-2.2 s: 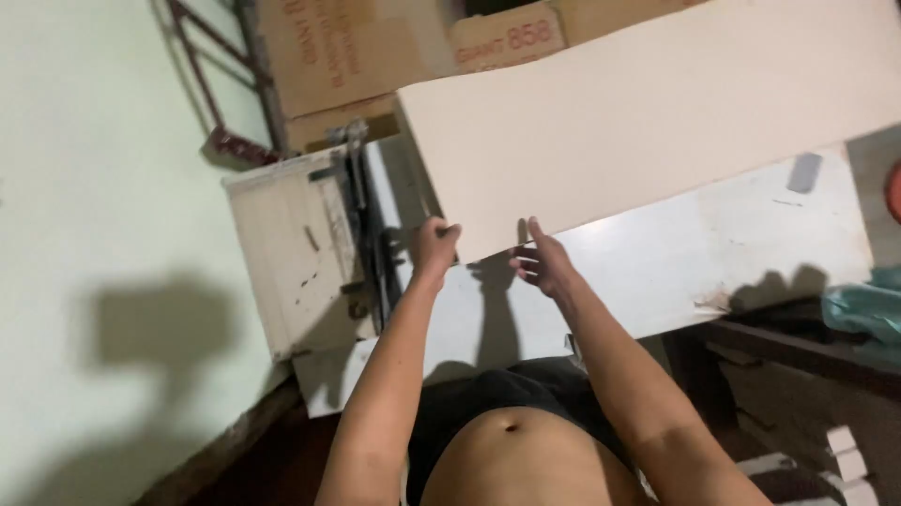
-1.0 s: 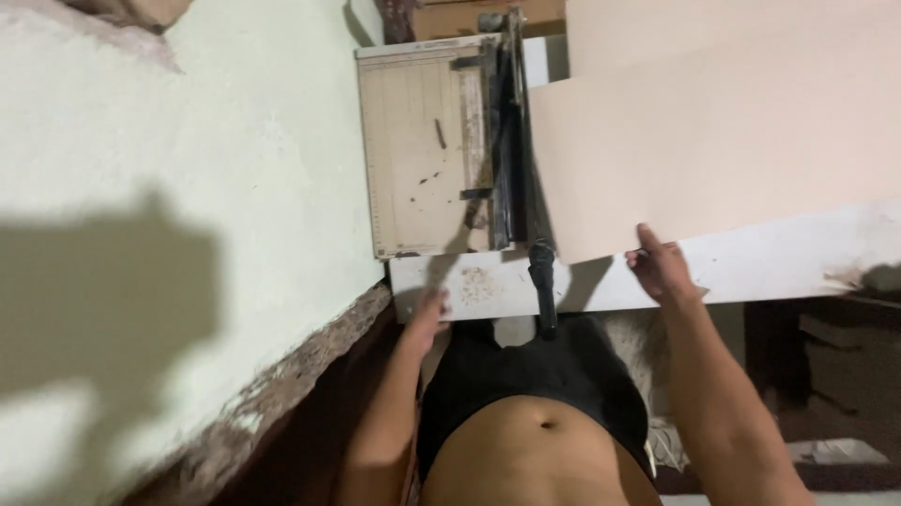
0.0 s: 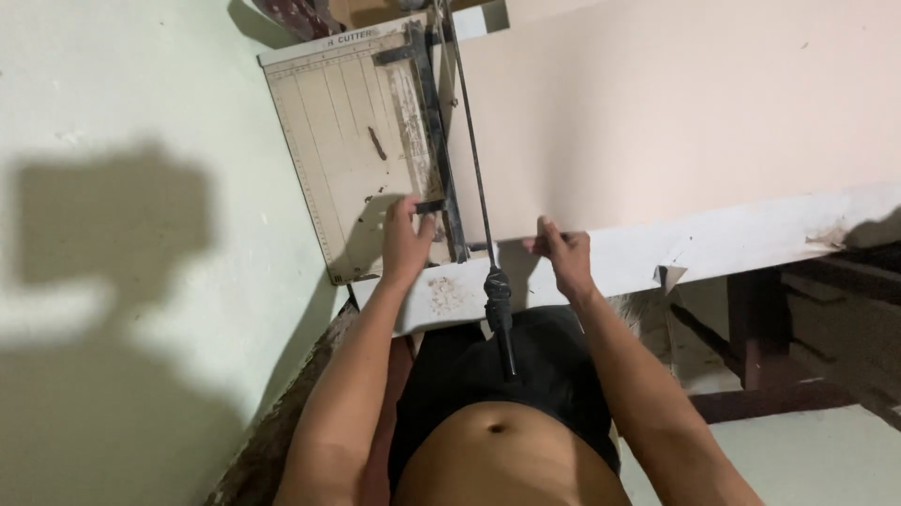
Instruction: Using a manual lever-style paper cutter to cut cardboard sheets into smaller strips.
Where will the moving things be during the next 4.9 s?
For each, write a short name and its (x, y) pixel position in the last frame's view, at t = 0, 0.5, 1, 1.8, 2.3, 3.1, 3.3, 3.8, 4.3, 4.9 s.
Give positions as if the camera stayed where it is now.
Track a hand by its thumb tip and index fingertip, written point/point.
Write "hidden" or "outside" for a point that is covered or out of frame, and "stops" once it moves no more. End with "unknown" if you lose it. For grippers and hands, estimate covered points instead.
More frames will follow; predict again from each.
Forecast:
large beige cardboard sheet: (676, 119) (669, 123) (658, 127) (665, 107) (666, 114) (687, 156) (680, 140) (664, 125) (673, 122) (683, 147)
narrow cardboard strip: hidden hidden hidden (432, 135) (323, 129) (313, 111) stops
left hand: (429, 221)/(413, 205) (465, 198)/(447, 142) (463, 211)/(449, 145) (458, 231)/(469, 217) (386, 227)/(394, 222) (428, 225)/(426, 201) (446, 211)/(436, 179) (463, 214)/(451, 146) (457, 214)/(454, 143) (396, 222)/(401, 212)
right hand: (544, 228)/(538, 238) (540, 228)/(533, 229) (511, 272)/(520, 257) (516, 256)/(513, 244) (532, 213)/(542, 205) (587, 270)/(597, 267) (560, 245)/(567, 245) (529, 246)/(537, 239) (482, 325)/(509, 271) (590, 237)/(595, 251)

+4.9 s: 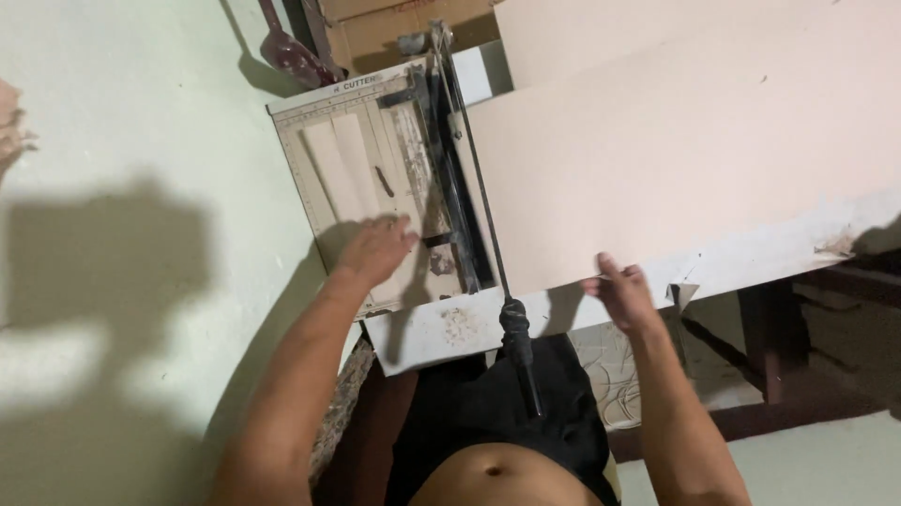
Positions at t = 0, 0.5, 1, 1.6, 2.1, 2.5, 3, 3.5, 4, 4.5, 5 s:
large beige cardboard sheet: (683, 162) (658, 137) (670, 135) (682, 139) (668, 139) (656, 150) (669, 139) (669, 139) (669, 139) (669, 149) (651, 136)
narrow cardboard strip: hidden hidden (453, 145) (398, 186) (358, 153) (356, 162) (356, 162) (356, 162) (356, 162) hidden hidden
narrow cardboard strip: hidden hidden hidden hidden hidden hidden hidden (459, 165) (424, 179) (360, 158) (360, 158)
left hand: (403, 251)/(407, 240) (471, 242)/(453, 176) (472, 243)/(459, 174) (430, 254)/(417, 248) (408, 201)/(373, 160) (467, 232)/(450, 162) (468, 232)/(457, 163) (468, 232)/(451, 166) (469, 270)/(462, 276) (445, 233)/(441, 188) (467, 239)/(451, 172)
right hand: (597, 254)/(602, 267) (546, 249)/(554, 262) (500, 338)/(517, 290) (607, 231)/(615, 246) (564, 232)/(558, 247) (534, 267)/(544, 262) (497, 355)/(528, 294) (506, 342)/(522, 294) (569, 284)/(571, 288) (574, 247)/(573, 258) (486, 316)/(534, 263)

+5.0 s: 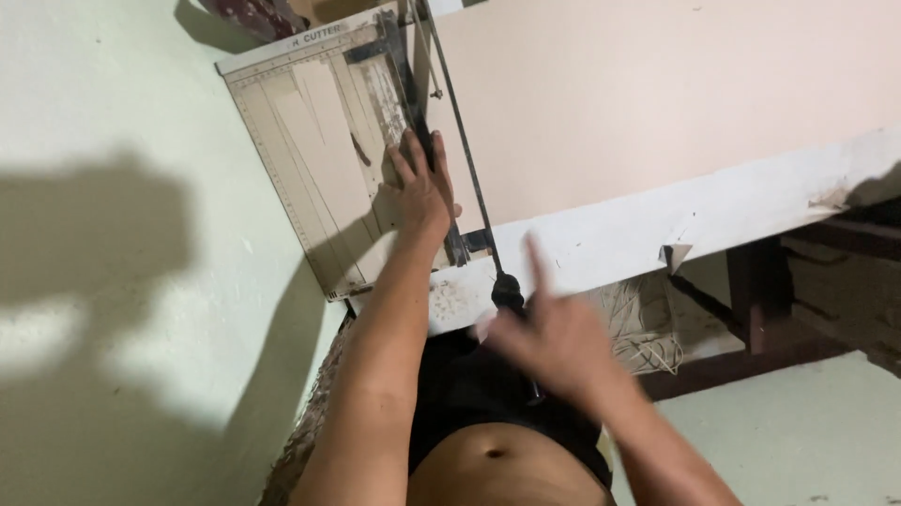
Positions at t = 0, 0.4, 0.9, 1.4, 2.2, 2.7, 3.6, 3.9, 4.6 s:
large beige cardboard sheet: (655, 91) (687, 90) (703, 76) (695, 91) (666, 90) (696, 69) (671, 90) (682, 90) (682, 90)
cutter blade lever with black handle: (481, 204) (474, 181) (482, 199) (482, 199) (482, 199) (480, 194) (482, 203) (477, 196) (487, 194)
narrow cardboard strip: hidden (439, 105) (341, 143) (328, 127) (328, 127) (328, 127) hidden hidden hidden
left hand: (454, 213)/(433, 139) (458, 213)/(438, 142) (393, 256)/(398, 256) (411, 231)/(411, 198) (458, 216)/(437, 139) (480, 201)/(462, 148) (464, 218)/(439, 144) (456, 220)/(439, 139) (466, 220)/(451, 138)
right hand: (479, 302)/(528, 238) (497, 317)/(512, 264) (598, 185)/(603, 192) (594, 197)/(611, 209) (496, 294)/(527, 229) (499, 333)/(525, 273) (541, 206)/(539, 233) (483, 345)/(513, 270) (499, 350)/(532, 276)

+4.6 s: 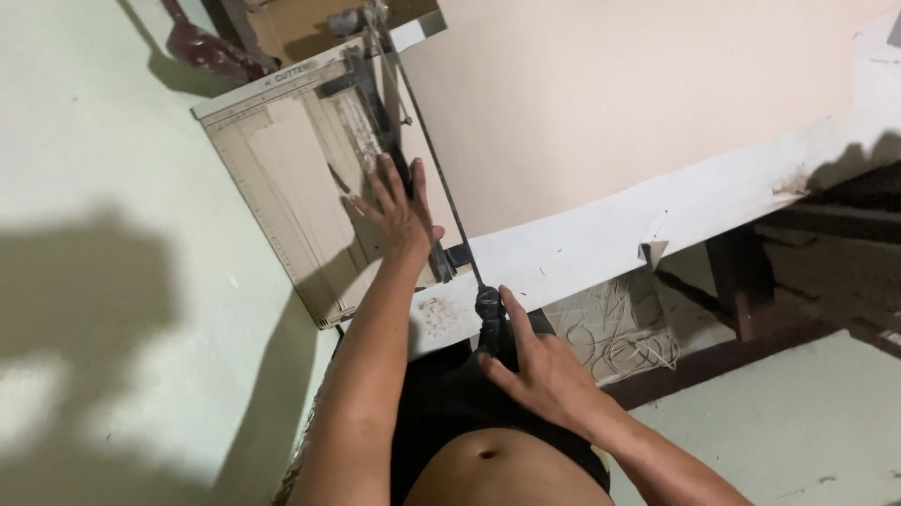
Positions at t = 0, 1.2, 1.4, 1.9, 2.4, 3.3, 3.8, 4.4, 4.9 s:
large beige cardboard sheet: (633, 98) (629, 112) (623, 115) (602, 107) (617, 90) (603, 112) (605, 104) (612, 106) (587, 120)
cutter blade lever with black handle: (455, 211) (456, 218) (456, 218) (456, 218) (442, 194) (453, 217) (449, 208) (456, 219) (456, 219)
narrow cardboard strip: (417, 141) (311, 170) (301, 163) (301, 163) (301, 163) hidden hidden hidden hidden
narrow cardboard strip: hidden hidden hidden hidden hidden hidden hidden (406, 171) (317, 165)
left hand: (443, 236)/(420, 160) (385, 259)/(386, 236) (409, 238)/(407, 206) (437, 235)/(410, 165) (437, 235)/(409, 164) (435, 221)/(416, 174) (438, 238)/(411, 168) (450, 248)/(442, 259) (424, 222)/(401, 171)
right hand: (481, 359)/(506, 285) (581, 209)/(585, 211) (552, 225)/(552, 232) (533, 216)/(533, 234) (478, 327)/(488, 275) (533, 222)/(530, 227) (472, 342)/(492, 280) (562, 202)/(586, 205) (552, 224)/(564, 220)

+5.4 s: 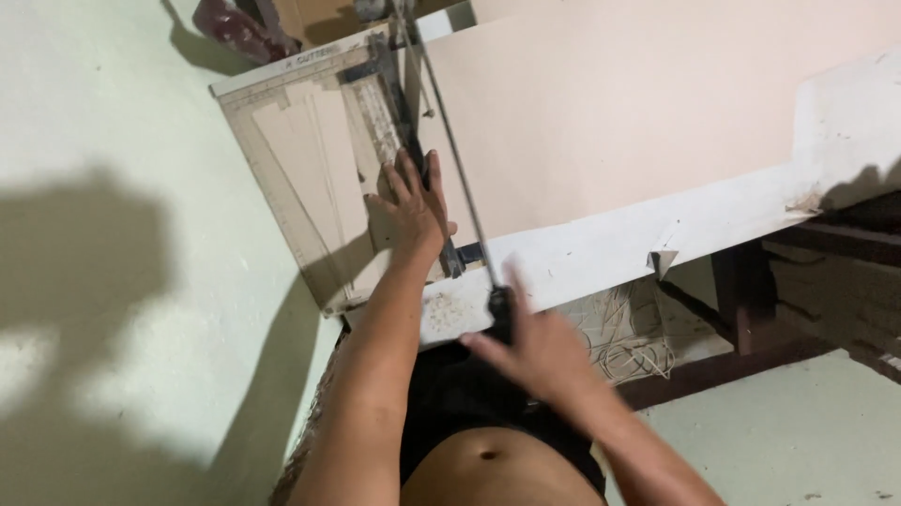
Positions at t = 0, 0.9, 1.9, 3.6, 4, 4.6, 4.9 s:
large beige cardboard sheet: (612, 105) (631, 116) (598, 125) (643, 82) (649, 95) (657, 116) (621, 128)
narrow cardboard strip: hidden (355, 165) (329, 150) hidden hidden hidden hidden
left hand: (452, 228)/(432, 156) (406, 258)/(406, 263) (450, 233)/(427, 161) (348, 193)/(307, 163) (357, 203)/(299, 178) (355, 220)/(310, 211) (360, 221)/(311, 205)
right hand: (494, 320)/(523, 256) (597, 206)/(604, 211) (518, 275)/(541, 252) (808, 39)/(793, 29) unknown

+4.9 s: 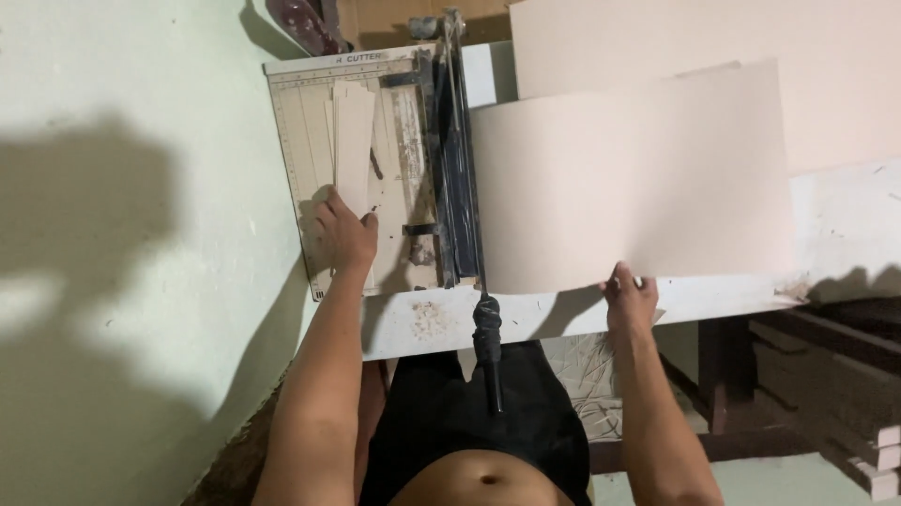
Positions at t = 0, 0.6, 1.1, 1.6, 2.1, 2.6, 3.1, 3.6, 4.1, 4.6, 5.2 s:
large beige cardboard sheet: (631, 183) (644, 180) (639, 186) (602, 186) (608, 150) (602, 150) (602, 150) (594, 185) (590, 159) (601, 156) (596, 186)
narrow cardboard strip: hidden hidden hidden hidden hidden hidden (453, 158) (363, 143) (363, 145) (363, 145) hidden
narrow cardboard strip: hidden hidden hidden hidden hidden hidden hidden hidden hidden (462, 141) (364, 147)
left hand: (371, 214)/(330, 189) (370, 221)/(334, 188) (366, 220)/(336, 188) (362, 226)/(333, 192) (460, 228)/(452, 162) (457, 232)/(448, 168) (452, 182)/(467, 184) (412, 222)/(411, 204) (457, 236)/(451, 164) (460, 238)/(460, 170) (417, 234)/(416, 219)
right hand: (625, 270)/(640, 275) (634, 265)/(648, 266) (586, 261)/(589, 282) (551, 270)/(556, 280) (545, 240)/(540, 248) (453, 356)/(494, 293) (512, 323)/(525, 284) (572, 268)/(576, 277) (524, 275)/(537, 273) (481, 346)/(512, 297) (567, 263)/(575, 270)

